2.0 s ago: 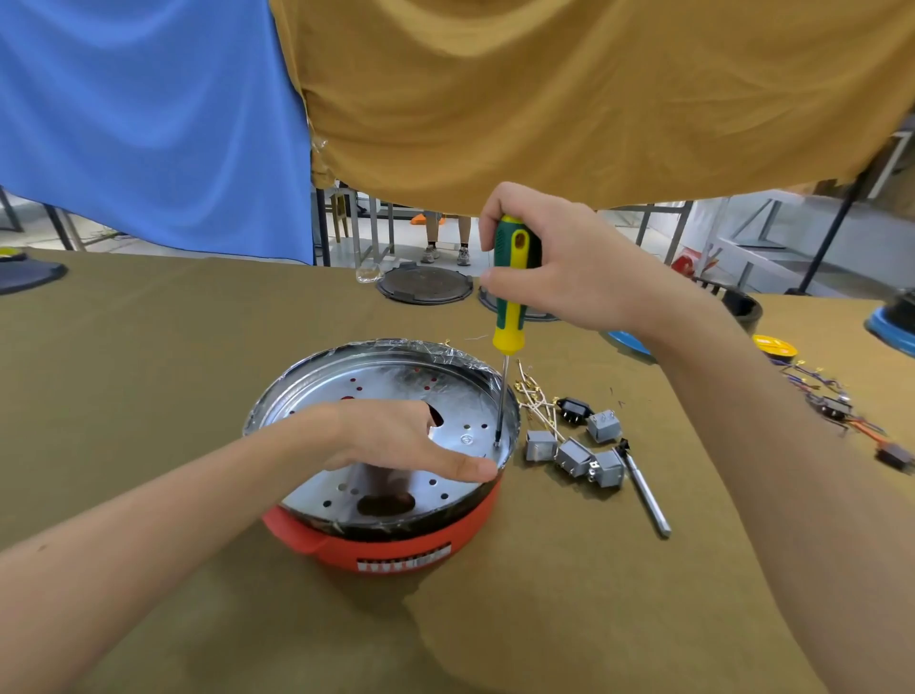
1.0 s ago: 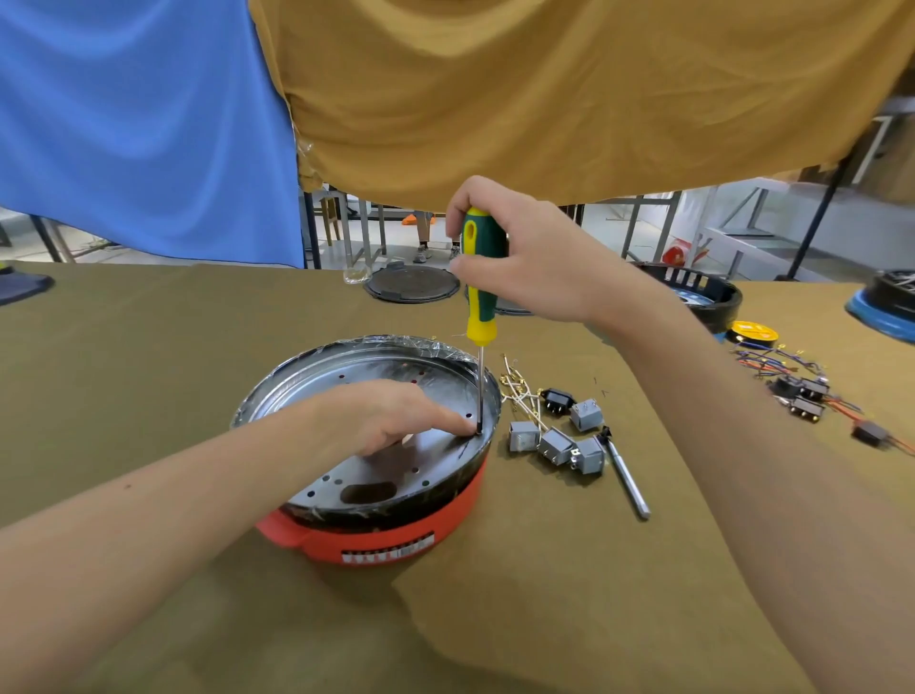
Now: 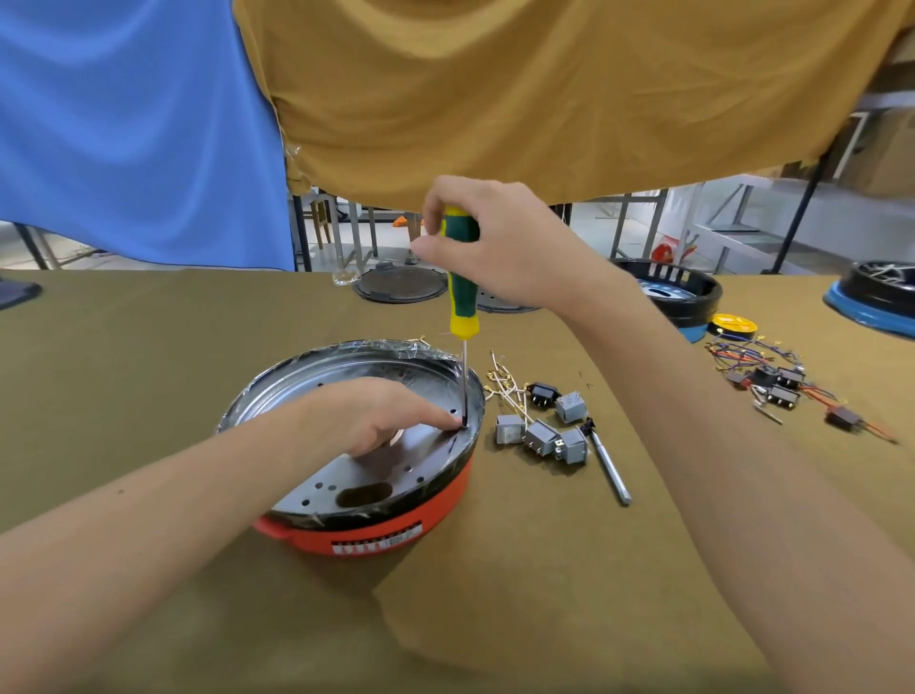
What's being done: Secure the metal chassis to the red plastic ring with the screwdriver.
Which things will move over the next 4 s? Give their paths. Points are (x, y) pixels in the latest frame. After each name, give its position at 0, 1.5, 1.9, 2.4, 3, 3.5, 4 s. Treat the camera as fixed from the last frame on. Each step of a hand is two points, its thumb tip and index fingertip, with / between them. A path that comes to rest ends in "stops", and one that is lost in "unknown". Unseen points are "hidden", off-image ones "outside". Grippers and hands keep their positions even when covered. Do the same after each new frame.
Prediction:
left hand: (462, 421)/(407, 401) (461, 421)/(412, 407) (455, 420)/(414, 419) (448, 423)/(428, 397) (476, 429)/(464, 427) stops
right hand: (415, 237)/(432, 240) (425, 251)/(461, 245) (427, 247)/(444, 234) (422, 257)/(445, 236) (420, 240)/(458, 241) (412, 240)/(446, 242) (424, 230)/(433, 206)

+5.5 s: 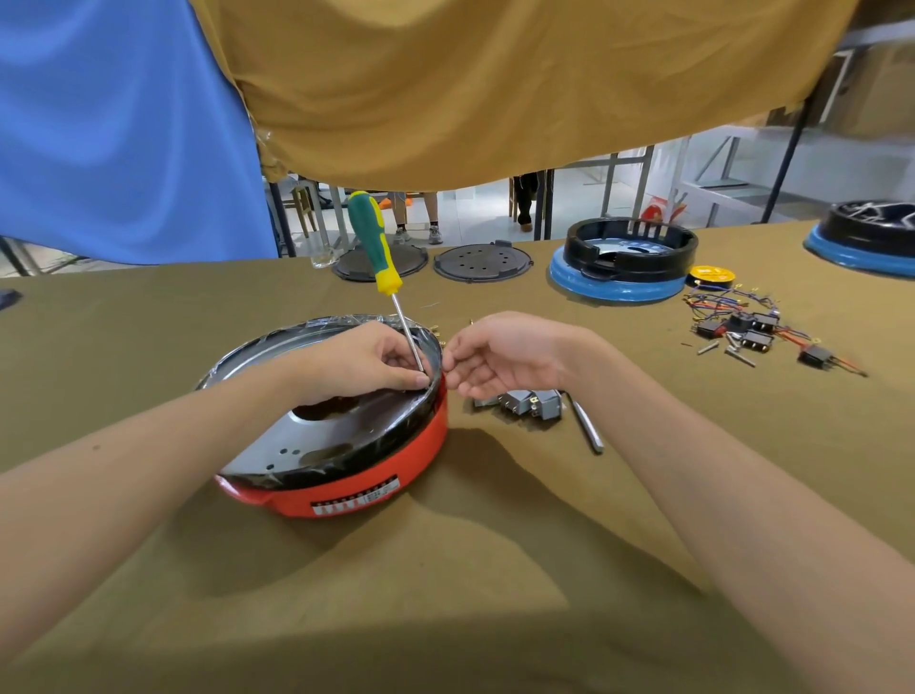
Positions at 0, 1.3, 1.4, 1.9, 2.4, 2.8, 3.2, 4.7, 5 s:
green and yellow screwdriver: (387, 280) (344, 272) (339, 268) (322, 262) (321, 261) (323, 262) (336, 251) (381, 268) (316, 263)
round perforated metal chassis: (326, 401) (299, 402) (294, 398) (290, 394) (294, 392) (296, 394) (303, 403) (322, 418) (351, 418)
red plastic ring: (343, 491) (305, 505) (300, 501) (303, 457) (308, 457) (309, 458) (325, 477) (337, 521) (337, 521)
left hand: (429, 382)/(433, 383) (393, 368)/(406, 373) (386, 361)/(401, 366) (384, 353)/(404, 355) (389, 347)/(409, 351) (392, 349)/(409, 352) (396, 361)/(407, 360) (425, 378)/(426, 379) (394, 355)/(394, 358)
right hand: (457, 361)/(444, 369) (403, 463)/(415, 417) (403, 465)/(412, 404) (422, 390)/(413, 344) (422, 390)/(415, 348) (426, 392)/(415, 347) (429, 406)/(428, 358) (432, 368)/(423, 355) (454, 354)/(443, 349)

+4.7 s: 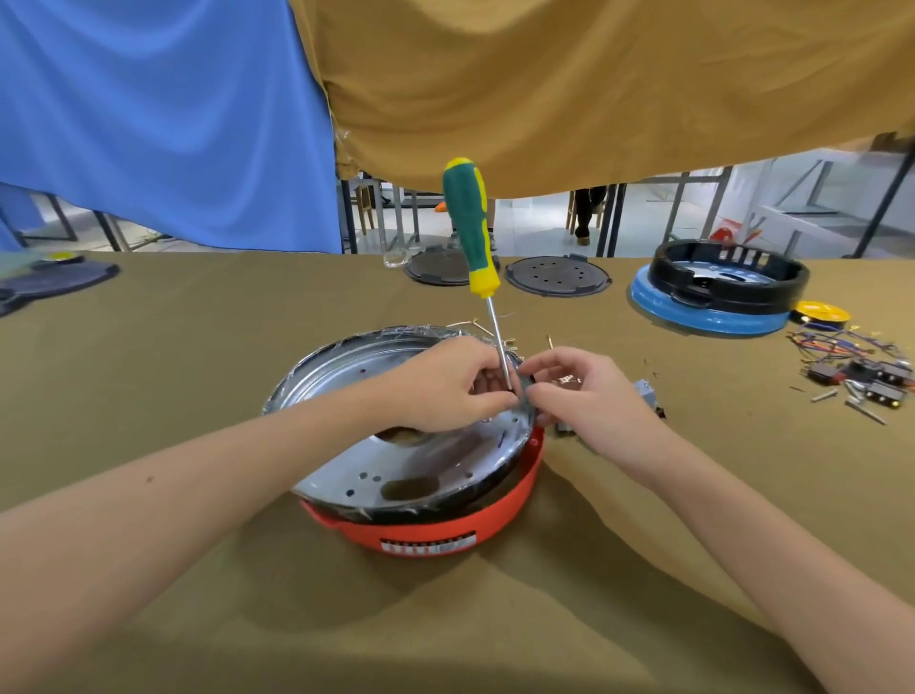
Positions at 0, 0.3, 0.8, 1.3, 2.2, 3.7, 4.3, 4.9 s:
green and yellow screwdriver: (483, 278) (421, 268) (482, 278) (510, 323) (443, 321) (401, 440) (391, 445) (391, 435)
round perforated metal chassis: (403, 425) (431, 428) (429, 429) (429, 429) (429, 429) (419, 419) (410, 419) (410, 417)
left hand: (517, 398)/(517, 398) (487, 369)/(489, 373) (477, 402)/(471, 400) (403, 414)/(412, 409) (391, 353)/(395, 331) (318, 490)/(321, 497) (327, 515)/(323, 485) (328, 502)/(330, 459)
right hand: (525, 388)/(516, 372) (548, 374)/(537, 368) (447, 285)/(459, 299) (480, 292)/(476, 299) (394, 359)/(392, 353) (386, 498)/(373, 495) (384, 485)/(375, 492) (392, 477)/(385, 480)

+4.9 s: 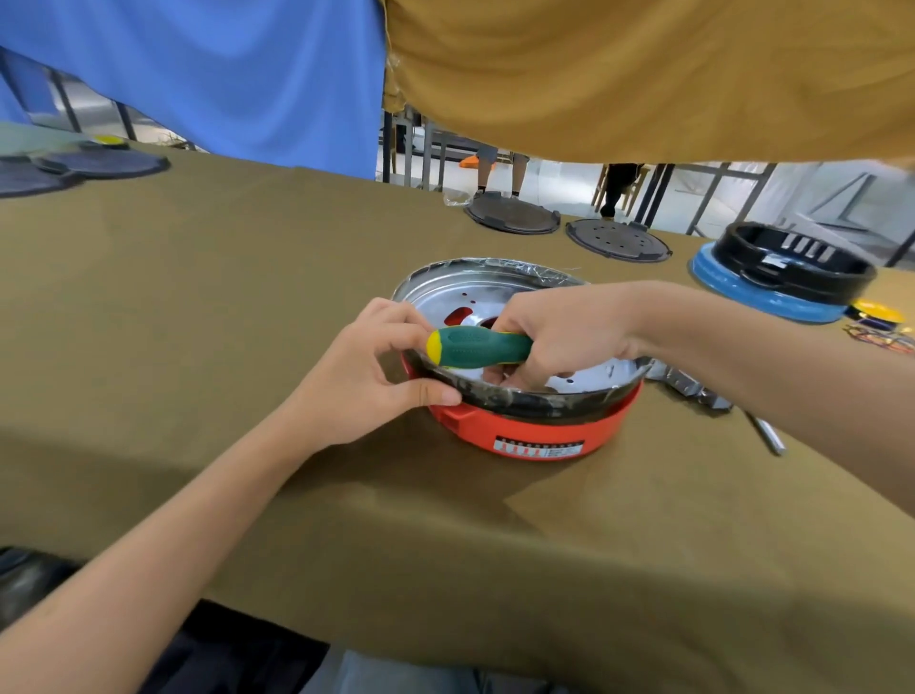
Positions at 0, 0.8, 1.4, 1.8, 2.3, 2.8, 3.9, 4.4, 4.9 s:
green and yellow screwdriver: (515, 348) (516, 335) (516, 341) (512, 348) (518, 354) (511, 352) (588, 231) (562, 264) (555, 272)
left hand: (460, 397)/(455, 361) (470, 396)/(451, 359) (462, 396)/(447, 361) (461, 409)/(440, 371) (468, 421)/(448, 388) (472, 418)/(441, 392) (479, 416)/(471, 402) (480, 416)/(467, 405) (477, 415)/(466, 408)
right hand: (507, 388)/(507, 387) (522, 377)/(508, 380) (513, 377)/(505, 381) (513, 388)/(504, 391) (507, 396)/(505, 394) (505, 400)/(504, 394) (596, 155)/(575, 210) (566, 197)/(543, 246) (557, 212)/(536, 255)

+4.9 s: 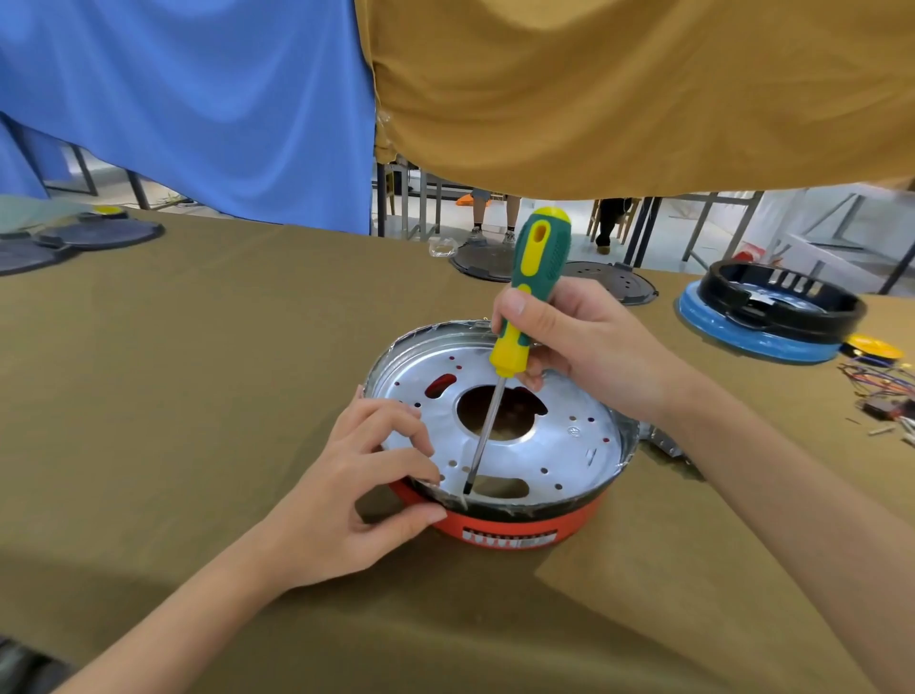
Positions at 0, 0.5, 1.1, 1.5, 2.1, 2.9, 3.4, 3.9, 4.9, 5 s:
green and yellow screwdriver: (510, 353) (511, 354) (508, 357) (490, 357) (503, 364) (489, 369) (483, 361) stops
right hand: (505, 298)/(492, 334) (506, 301)/(495, 334) (489, 319)/(487, 336) (480, 313)/(462, 222) (447, 250)/(494, 281) (431, 288)/(474, 277) (445, 278)/(452, 267) (437, 262)/(461, 272) (448, 278)/(437, 262) (458, 287)/(456, 267)

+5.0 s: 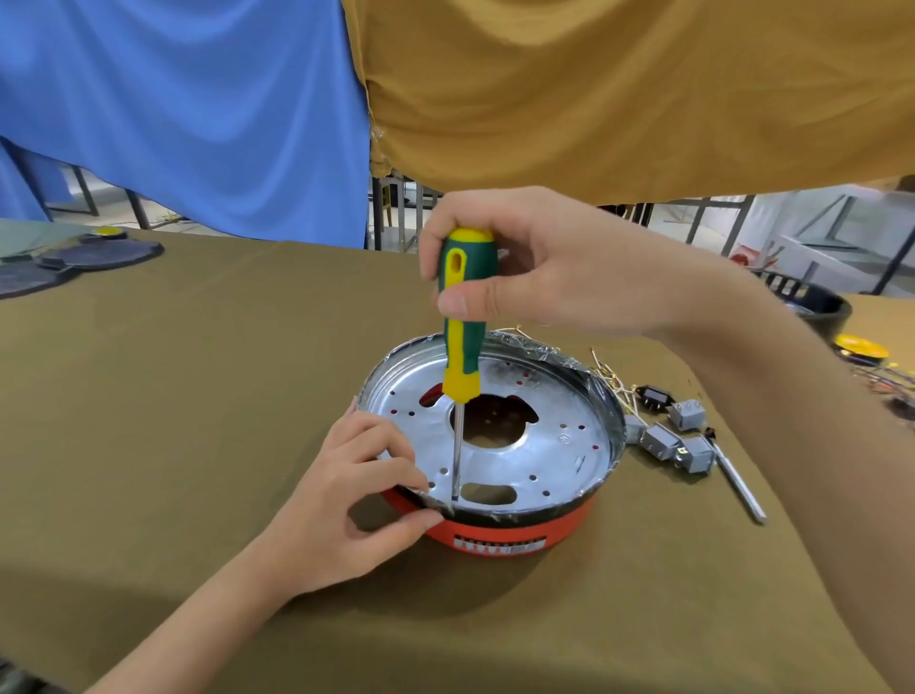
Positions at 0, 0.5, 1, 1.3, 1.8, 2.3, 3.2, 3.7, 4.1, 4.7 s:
green and yellow screwdriver: (462, 375) (475, 380) (473, 380) (476, 380) (516, 314) (626, 318) (659, 334) (675, 338) (658, 337) (660, 339)
round perforated metal chassis: (490, 422) (491, 424) (492, 426) (492, 427) (491, 426) (474, 414) (490, 368) (508, 335) (505, 326) (505, 325)
red plastic ring: (493, 535) (493, 535) (493, 535) (493, 535) (493, 535) (465, 531) hidden hidden hidden hidden
left hand: (439, 502)/(424, 495) (439, 505)/(426, 495) (440, 506)/(425, 496) (439, 507)/(426, 498) (388, 412)/(378, 380) (358, 418)/(386, 406) (394, 348)/(408, 335) (448, 379)/(445, 345) (427, 382)/(436, 345) (430, 383)/(442, 341)
right hand: (437, 303)/(436, 284) (424, 286)/(461, 293) (423, 296)/(458, 287) (456, 314)/(458, 283) (538, 239)/(554, 222) (617, 335)/(608, 350) (596, 356)/(612, 359) (607, 361)/(632, 351) (602, 356)/(629, 357) (602, 353)/(627, 360)

